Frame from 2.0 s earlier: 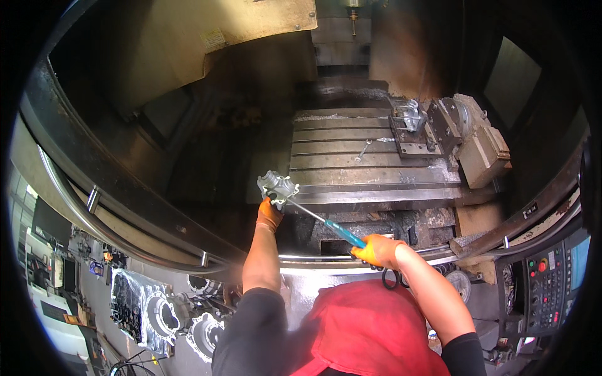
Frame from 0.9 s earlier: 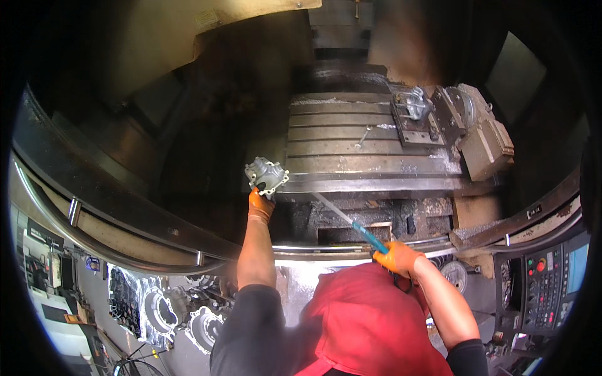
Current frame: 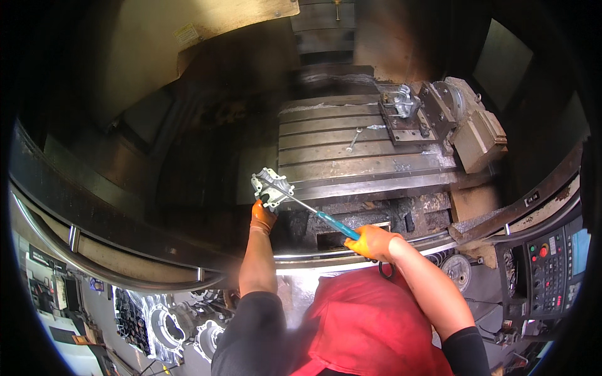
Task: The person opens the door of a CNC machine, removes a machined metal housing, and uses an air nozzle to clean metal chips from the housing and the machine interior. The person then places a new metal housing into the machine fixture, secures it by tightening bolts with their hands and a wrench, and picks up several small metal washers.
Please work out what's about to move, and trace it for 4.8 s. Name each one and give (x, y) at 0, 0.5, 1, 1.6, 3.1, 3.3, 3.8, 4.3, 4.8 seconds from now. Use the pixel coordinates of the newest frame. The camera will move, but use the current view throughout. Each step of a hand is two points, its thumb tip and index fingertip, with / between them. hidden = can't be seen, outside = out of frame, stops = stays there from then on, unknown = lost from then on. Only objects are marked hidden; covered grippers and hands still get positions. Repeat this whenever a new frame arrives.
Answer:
cast aluminum housing half: (272, 188) (256, 182) (255, 182) (260, 182) (262, 183) (261, 182) (268, 177) (265, 168) (266, 162)
teal air blow gun: (334, 223) (350, 238) (359, 230) (359, 231) (339, 214) (346, 225) (331, 222) (353, 240) (364, 250)
left hand: (262, 195)/(265, 189) (254, 192)/(256, 184) (255, 193)/(256, 185) (257, 192)/(259, 185) (258, 191)/(260, 186) (256, 190)/(258, 184) (265, 187)/(266, 179) (261, 176)/(263, 169) (270, 171)/(274, 168)
right hand: (346, 243)/(357, 248) (366, 262)/(376, 264) (366, 261)/(373, 264) (368, 250)/(376, 258) (351, 236)/(361, 243) (357, 252)/(365, 255) (348, 236)/(358, 242) (364, 258)/(372, 265) (375, 274)/(382, 277)

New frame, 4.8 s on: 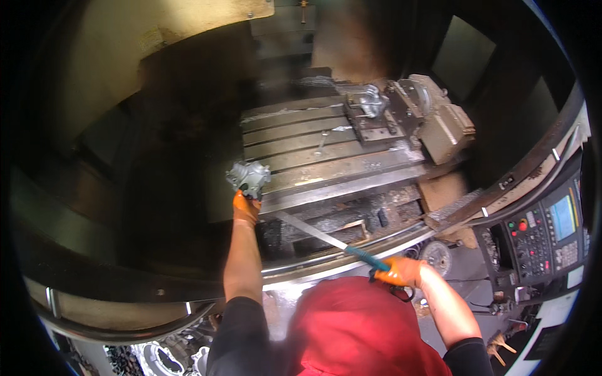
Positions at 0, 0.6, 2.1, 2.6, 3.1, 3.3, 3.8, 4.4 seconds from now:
cast aluminum housing half: (248, 179) (288, 215) (352, 211) (372, 161) (351, 133) (347, 114) stops
teal air blow gun: (361, 255) (398, 192) (484, 222) stops
left hand: (253, 188)/(256, 184) (280, 223)/(286, 223) (348, 224)/(344, 214) (375, 186)/(351, 150) (354, 136)/(345, 127) (345, 121)/(338, 115) (339, 111)/(335, 107) (336, 112)/(333, 108)
right hand: (375, 276)/(380, 278) (392, 205)/(399, 211) (447, 218)/(447, 216) (378, 159)/(367, 154) (362, 146)/(356, 141) (361, 153)/(357, 146) (350, 138)/(349, 132) (352, 137)/(349, 132)

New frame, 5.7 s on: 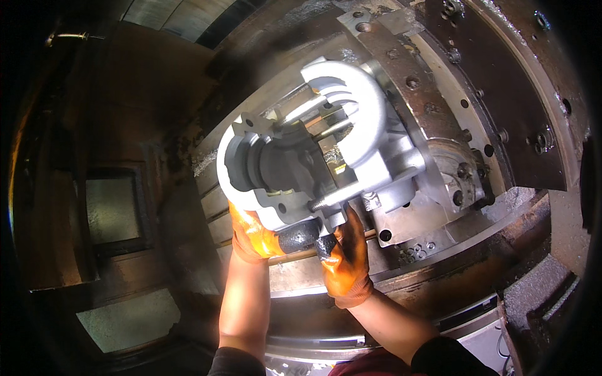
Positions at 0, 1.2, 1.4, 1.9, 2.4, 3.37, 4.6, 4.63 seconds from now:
cast aluminum housing half: (273, 176) (306, 151) (315, 143) (325, 144) (350, 147) stops
left hand: (297, 185)/(265, 140) (346, 200)/(275, 110) (367, 226)/(268, 109) (348, 198)/(314, 139) (296, 255)/(285, 218) (412, 304)/(420, 284) (393, 273)/(402, 261) (391, 273)/(401, 261)
right hand: (326, 247)/(333, 200) (320, 280)/(312, 255) (328, 286)/(322, 259) (376, 310)/(371, 284) (374, 326)/(379, 306) (438, 276)/(446, 267) (445, 235)/(452, 225) (444, 237)/(451, 227)

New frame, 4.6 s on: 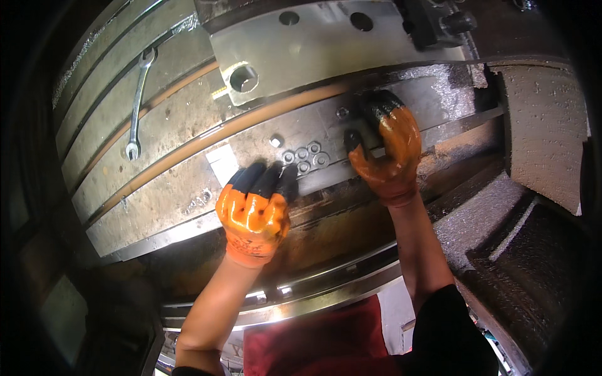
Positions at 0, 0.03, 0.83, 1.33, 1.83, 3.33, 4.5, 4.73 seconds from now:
small metal washer: (290, 168) (289, 169) outside hidden hidden hidden hidden hidden
small metal washer: (304, 167) (304, 167) (304, 167) (304, 167) (304, 167) (304, 167) (305, 166) (305, 182)
left hand: (280, 197)/(291, 173) (276, 197)/(289, 174) (145, 9)/(135, 0) (211, 9)/outside (225, 209)/(196, 172) unknown
right hand: (358, 136)/(371, 114) (357, 138)/(371, 116) (362, 139)/(377, 121) (363, 140)/(377, 122) (326, 185)/(330, 176) (325, 207)/(330, 207) (313, 184)/(316, 179) (314, 185)/(316, 178)

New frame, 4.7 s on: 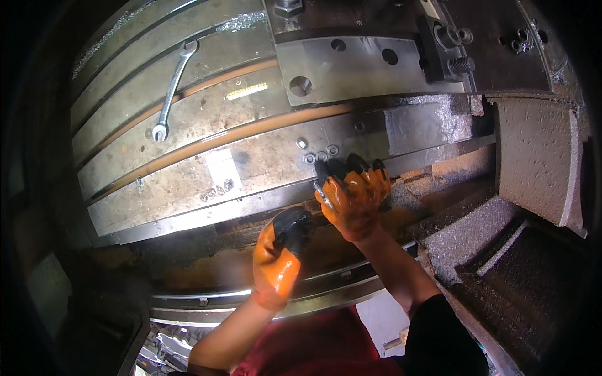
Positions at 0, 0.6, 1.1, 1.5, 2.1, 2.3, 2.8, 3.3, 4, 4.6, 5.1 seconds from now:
small metal washer: (318, 185) (280, 191) outside hidden hidden hidden hidden hidden hidden hidden hidden
small metal washer: (309, 158) (309, 158) (309, 158) (309, 158) (309, 158) (309, 158) (282, 169) (324, 182) (280, 207) outside hidden
small metal washer: (332, 150) (332, 150) (332, 150) (332, 150) (333, 151) (342, 145) stops
small hex nut: (359, 127) (359, 127) (359, 127) (359, 127) (359, 127) (359, 127) (359, 127) (359, 127) (359, 127) (359, 127) (371, 141)
left hand: (299, 232)/(300, 213) (277, 206)/(285, 190) outside outside (196, 211)/(220, 184) (266, 242)/(271, 216) (255, 246)/(266, 224) (276, 248)/(279, 224) (229, 180)/(244, 161) outside (182, 104)/(166, 45)
right hand: (323, 190)/(328, 182) (296, 210)/(298, 193) (333, 216)/(348, 181) (335, 219)/(349, 200) (328, 192)/(338, 168) (326, 192)/(339, 165) (284, 214)/(289, 182) (333, 192)/(336, 185) (291, 218)/(302, 186) (348, 215)/(363, 189) (361, 176)/(369, 156)

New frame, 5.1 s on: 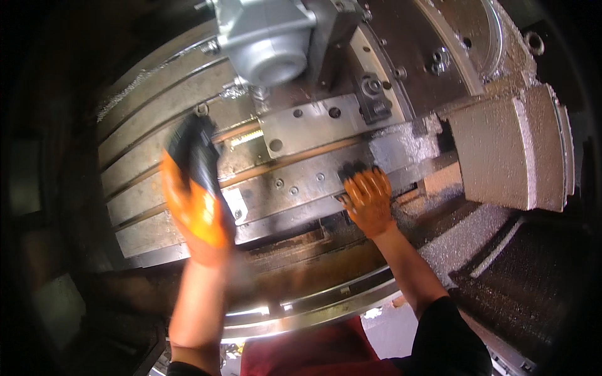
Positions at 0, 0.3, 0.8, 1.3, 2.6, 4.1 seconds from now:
small hex nut: (344, 173) (333, 208) (269, 212) (273, 220) (217, 37) (219, 58)
left hand: (211, 164)/(195, 126) (305, 242)/(307, 224) (272, 220)/(277, 211) (269, 224)/(285, 209) (210, 63)/(206, 39) (210, 63)/(217, 66)
right hand: (344, 202)/(347, 185) (340, 216)/(348, 203) (287, 226)/(284, 211) (294, 227)/(290, 210) outside outside

